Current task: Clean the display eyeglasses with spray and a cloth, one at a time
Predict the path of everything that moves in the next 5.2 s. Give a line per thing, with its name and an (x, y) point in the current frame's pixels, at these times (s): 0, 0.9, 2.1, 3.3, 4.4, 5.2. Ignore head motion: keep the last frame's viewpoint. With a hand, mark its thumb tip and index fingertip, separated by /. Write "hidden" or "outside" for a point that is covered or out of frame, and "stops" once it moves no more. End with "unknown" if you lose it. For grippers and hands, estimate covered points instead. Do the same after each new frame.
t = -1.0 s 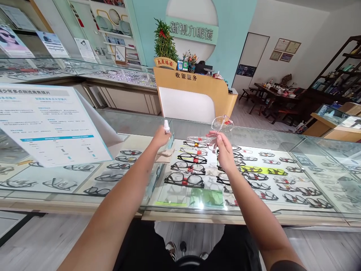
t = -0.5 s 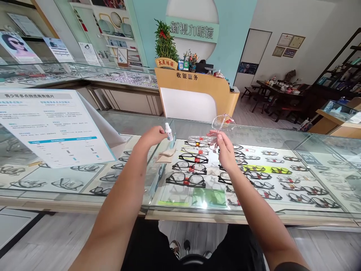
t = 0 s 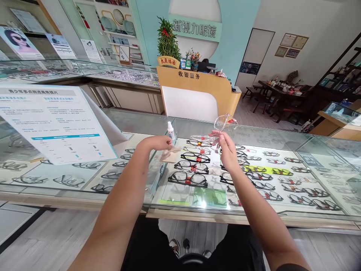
beige cleaning cloth: (170, 155) (195, 132) (199, 131) (195, 131) (198, 132) (195, 136)
clear-framed eyeglasses: (222, 130) (208, 136) (207, 136) (205, 137) (204, 139) (202, 143)
left hand: (173, 147)/(169, 143) (193, 131)/(193, 127) (197, 132)/(197, 127) (194, 126)/(195, 128) (199, 133)/(201, 135) (198, 128)/(194, 135)
right hand: (221, 135)/(212, 133) (208, 141)/(199, 143) (208, 141)/(199, 143) (202, 145)/(194, 148) (205, 144)/(197, 147) (203, 144)/(195, 150)

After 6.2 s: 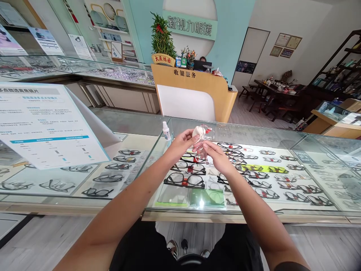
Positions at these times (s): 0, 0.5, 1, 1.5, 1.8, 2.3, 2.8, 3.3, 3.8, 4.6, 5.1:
left hand: (200, 136)/(199, 133) (199, 134)/(198, 139) (198, 136)/(199, 139) (202, 137)/(199, 140) (195, 130)/(199, 136) (201, 138)/(204, 136) (202, 139)/(204, 134) (201, 136)/(196, 138) (200, 143)/(200, 136) (201, 140)/(200, 134) (194, 130)/(197, 140)
right hand: (202, 143)/(194, 149) (203, 144)/(194, 150) (202, 143)/(194, 150) (198, 147)/(192, 158) (199, 146)/(193, 155) (204, 143)/(196, 152) (203, 143)/(196, 152) (199, 146)/(194, 157) (204, 142)/(197, 153) (205, 142)/(198, 154) (200, 146)/(195, 157)

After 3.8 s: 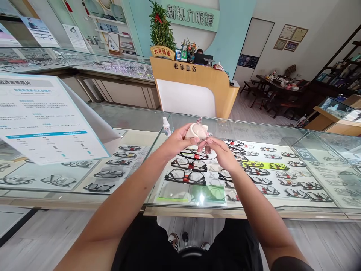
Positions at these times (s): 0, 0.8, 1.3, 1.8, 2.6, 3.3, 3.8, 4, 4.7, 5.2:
beige cleaning cloth: (197, 133) (197, 132) (195, 136) (194, 137) (200, 143) (204, 148) (205, 146) (203, 145) (202, 147) (204, 143)
clear-framed eyeglasses: (201, 136) (202, 135) (201, 138) (200, 139) (216, 129) (208, 131) (209, 132) stops
left hand: (202, 139)/(202, 132) (203, 136)/(202, 130) (196, 126)/(199, 136) (202, 133)/(199, 133) unknown
right hand: (206, 139)/(199, 150) (207, 139)/(200, 150) (202, 142)/(196, 154) (200, 144)/(194, 155) (218, 132)/(208, 136) (209, 135)/(199, 139) (210, 135)/(201, 139) (210, 135)/(201, 138) (210, 137)/(198, 142) (213, 134)/(202, 136)

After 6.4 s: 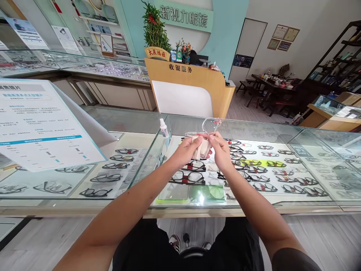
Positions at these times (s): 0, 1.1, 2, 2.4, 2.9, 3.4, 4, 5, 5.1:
beige cleaning cloth: (201, 148) (194, 138) (167, 154) hidden hidden hidden hidden hidden hidden
clear-framed eyeglasses: (209, 133) (219, 129) (209, 130) (200, 134) (196, 137) (208, 112) (227, 73) (220, 80) (222, 80)
left hand: (205, 136)/(210, 140) (193, 126)/(195, 134) (177, 136)/(175, 139) (200, 144)/(198, 119) (196, 143)/(193, 123) (200, 119)/(178, 94) (211, 92)/(190, 49) (209, 91)/(192, 58) (211, 93)/(194, 59)
right hand: (210, 136)/(199, 141) (220, 130)/(215, 145) (217, 133)/(205, 141) (208, 140)/(201, 152) (210, 140)/(205, 147) (222, 128)/(237, 108) (247, 93)/(262, 67) (233, 95)/(242, 77) (234, 94)/(243, 77)

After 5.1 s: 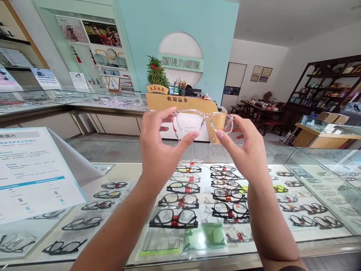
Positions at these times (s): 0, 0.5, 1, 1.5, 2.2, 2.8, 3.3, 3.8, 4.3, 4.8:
clear-framed eyeglasses: (205, 122) (208, 125) (208, 125) (208, 125) (209, 127) (209, 129) (209, 129) (209, 129) (208, 125) (200, 118)
left hand: (196, 133)/(178, 110) (199, 135)/(181, 114) (200, 135)/(178, 114) (199, 136)/(182, 116) (204, 137)/(184, 119) (206, 138)/(186, 121) (206, 139)/(187, 121) (207, 139)/(188, 121) (201, 135)/(184, 116) (184, 126)/(175, 109)
right hand: (216, 133)/(223, 117) (216, 133)/(225, 123) (218, 135)/(226, 122) (219, 135)/(225, 122) (220, 133)/(221, 129) (220, 133)/(217, 134) (219, 134)/(217, 134) (219, 133)/(217, 135) (219, 133)/(219, 126) (217, 135)/(219, 116)

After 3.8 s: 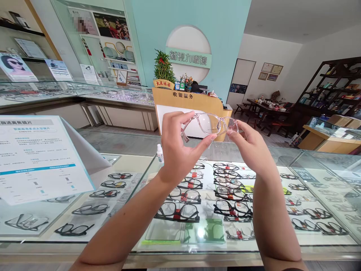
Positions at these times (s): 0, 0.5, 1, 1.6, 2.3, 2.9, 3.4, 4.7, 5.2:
clear-framed eyeglasses: (217, 125) (216, 121) (208, 114) (213, 117) (213, 122) (214, 123) (212, 119) (196, 117) (201, 120)
left hand: (214, 135)/(197, 115) (209, 131)/(193, 110) (192, 120)/(183, 103) (201, 125)/(187, 104) (208, 130)/(191, 110) (210, 132)/(195, 112) (205, 128)/(191, 107) (196, 122)/(167, 101) (203, 125)/(173, 101)
right hand: (227, 130)/(224, 132) (227, 130)/(227, 123) (225, 132)/(228, 112) (226, 126)/(228, 118) (231, 122)/(225, 128) (229, 122)/(224, 128) (232, 122)/(228, 120) (226, 125)/(225, 111) (232, 121)/(223, 114)

